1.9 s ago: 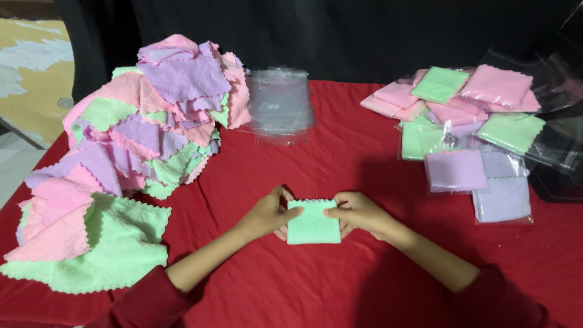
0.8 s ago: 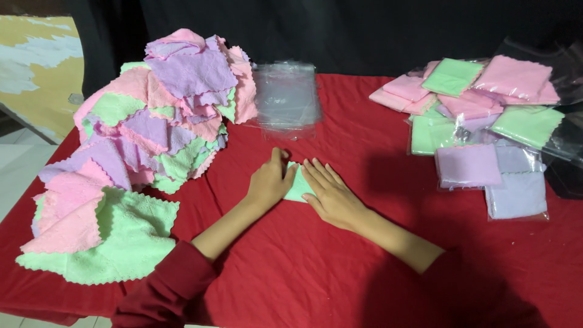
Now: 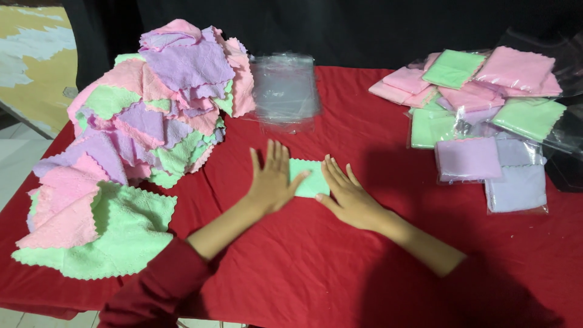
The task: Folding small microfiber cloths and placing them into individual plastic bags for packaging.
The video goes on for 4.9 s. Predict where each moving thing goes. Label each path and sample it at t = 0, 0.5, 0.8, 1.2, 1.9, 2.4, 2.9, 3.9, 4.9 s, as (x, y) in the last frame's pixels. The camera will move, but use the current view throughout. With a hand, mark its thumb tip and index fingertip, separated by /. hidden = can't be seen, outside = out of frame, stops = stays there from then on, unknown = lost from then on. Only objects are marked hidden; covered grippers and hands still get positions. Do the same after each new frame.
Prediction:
green microfiber cloth: (307, 179) (307, 179) (307, 179) (307, 179) (307, 179) (307, 179) (304, 175) (343, 114) (323, 142)
clear plastic bag: hidden hidden (285, 94) (298, 101) (307, 159) (311, 161) (326, 226) (318, 208) (314, 198)
left hand: (310, 174)/(287, 150) (282, 115)/(280, 100) (275, 116)/(276, 112) (295, 108)/(291, 109) (303, 150)/(318, 143) (264, 133)/(322, 153) (317, 214)/(339, 217) (323, 186)/(331, 189) (312, 170)/(325, 167)
right hand: (317, 197)/(321, 165) (338, 167)/(333, 150) (345, 154)/(340, 144) (337, 132)/(337, 124) (320, 155)/(317, 149) (328, 171)/(324, 162) (327, 187)/(320, 193) (347, 119)/(360, 70) (332, 142)/(338, 108)

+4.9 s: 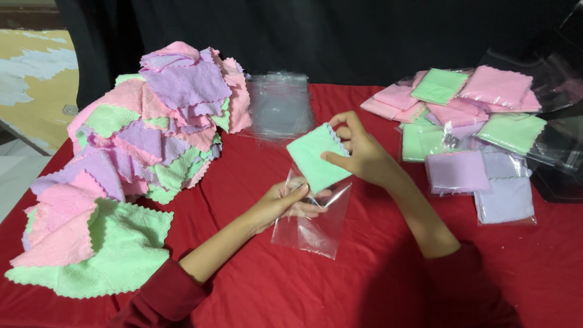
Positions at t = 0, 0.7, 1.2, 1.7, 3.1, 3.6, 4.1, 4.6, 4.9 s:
green microfiber cloth: (320, 158) (331, 172) (330, 175) (328, 184) (314, 199) (309, 213) (306, 217) (297, 190) (299, 192)
clear plastic bag: (312, 213) (311, 210) (313, 212) (316, 209) (313, 201) (309, 203) (307, 204) (296, 179) (299, 181)
left hand: (309, 186)/(321, 182) (308, 182)/(319, 180) (308, 185)/(320, 184) (312, 191)/(324, 183) (311, 182)/(320, 170) (307, 179)/(320, 161) (306, 180)/(317, 163) (278, 159)/(287, 143) (285, 164)/(286, 159)
right hand: (328, 158)/(333, 126) (325, 172)/(325, 133) (315, 175)/(313, 135) (316, 182)/(305, 144) (313, 185)/(318, 175) (309, 173)/(309, 193) (309, 190)/(312, 202) (311, 175)/(306, 152) (311, 167)/(308, 166)

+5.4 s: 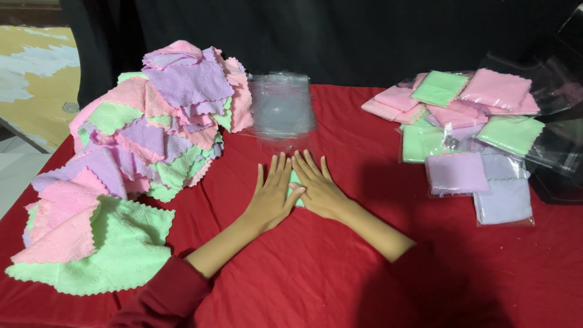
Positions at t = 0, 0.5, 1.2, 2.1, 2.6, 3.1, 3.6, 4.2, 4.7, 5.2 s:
green microfiber cloth: (297, 189) (297, 189) (330, 163) (471, 146) (473, 153) stops
clear plastic bag: (296, 178) (296, 178) (329, 152) (477, 140) (478, 147) stops
pink and lavender two-sided cloth: hidden hidden hidden hidden (177, 56) (180, 63) (338, 181) (410, 209) (404, 195) (371, 197)
pink cloth with purple underside: hidden hidden hidden hidden hidden (214, 89) (260, 161) (271, 166) (141, 164) (125, 204)
left hand: (305, 188)/(291, 160) (296, 175)/(288, 163) (281, 174)/(278, 164) (277, 172)/(273, 163) (178, 92)/(178, 94) (225, 81)/(226, 82) (343, 198)/(325, 155) (284, 178)/(286, 146) (156, 182)/(145, 178) (322, 219)/(309, 203)
right hand: (292, 185)/(293, 161) (297, 178)/(292, 160) (341, 147)/(350, 111) (496, 132)/(530, 109) (379, 135)/(381, 122) (326, 158)/(322, 130) (337, 168)/(333, 152) (421, 163)/(400, 143) (394, 149)/(382, 126) (389, 152)/(379, 141)

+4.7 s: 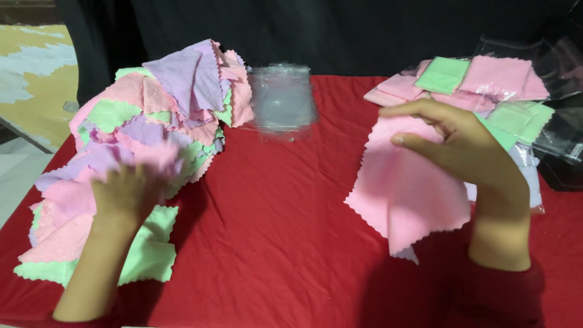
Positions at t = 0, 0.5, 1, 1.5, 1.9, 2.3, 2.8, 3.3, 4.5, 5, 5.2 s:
pink and lavender two-sided cloth: (408, 187) (374, 190) (311, 129) (300, 202) (300, 201) (300, 201) (300, 201) (307, 201) (318, 201) (304, 200) (299, 194)
pink cloth with purple underside: (141, 162) (126, 203) stops
left hand: (157, 180)/(146, 177) (325, 213)/(311, 198) (254, 148)/(250, 137) (258, 232)/(249, 225) (305, 198)/(292, 169) (276, 194)/(264, 168) (248, 201)/(233, 184) (281, 211)/(273, 209) (310, 210)/(302, 172) (283, 173)/(294, 171) (286, 177)/(290, 175)
right hand: (397, 140)/(384, 117) (391, 143)/(381, 132) (371, 129)/(369, 119) (354, 242)/(358, 235) (296, 210)/(298, 179) (323, 197)/(331, 170) (349, 188)/(360, 164) (324, 191)/(314, 183) (361, 224)/(379, 222) (318, 207)/(307, 198) (283, 215)/(273, 212)

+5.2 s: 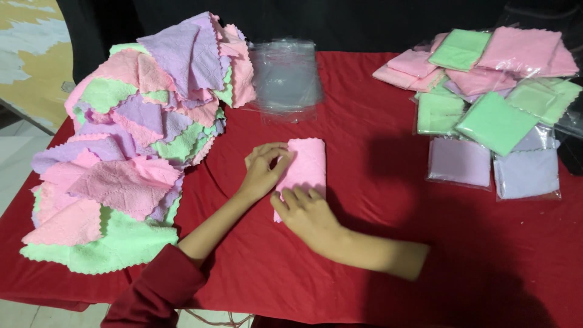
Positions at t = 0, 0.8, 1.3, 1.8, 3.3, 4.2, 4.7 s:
left hand: (289, 159)/(294, 157) (295, 174)/(294, 150) (297, 179)/(291, 151) (300, 192)/(291, 177) (284, 169)/(280, 175) (301, 183)/(299, 157) (301, 186)/(290, 156)
right hand: (286, 198)/(276, 195) (294, 176)/(296, 148) (298, 212)/(302, 157) (322, 231)/(318, 172) (312, 163)/(310, 166) (300, 190)/(299, 162) (303, 193)/(302, 159)

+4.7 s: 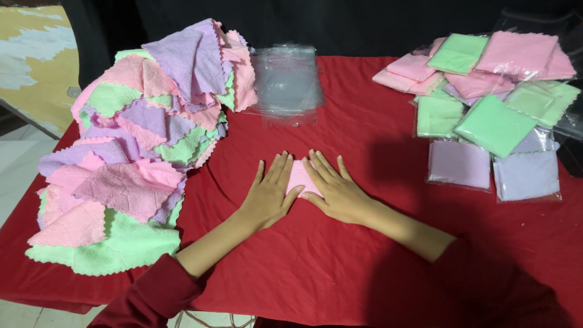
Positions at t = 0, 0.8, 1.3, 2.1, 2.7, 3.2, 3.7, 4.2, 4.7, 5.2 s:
pink and lavender two-sided cloth: (300, 179) (300, 179) (300, 179) (300, 179) (300, 179) (300, 179) (300, 179) (300, 179) (299, 173) (338, 124)
clear plastic bag: hidden (288, 87) (312, 97) (300, 177) (297, 177) (293, 134) (292, 167) (301, 187) (318, 211) (317, 204)
left hand: (303, 188)/(292, 159) (284, 117)/(289, 114) (296, 102)/(302, 99) (290, 159)/(313, 153) (298, 167)/(312, 160) (281, 151)/(239, 124) (280, 146)/(292, 138) (290, 175)/(297, 170) (312, 184)/(330, 187) (313, 186)/(326, 183)
right hand: (304, 196)/(304, 162) (331, 166)/(327, 145) (349, 129)/(343, 124) (323, 156)/(327, 130) (312, 153)/(302, 136) (301, 140)/(300, 112) (290, 137)/(277, 126) (315, 147)/(309, 152) (308, 178)/(307, 168) (342, 134)/(343, 87)

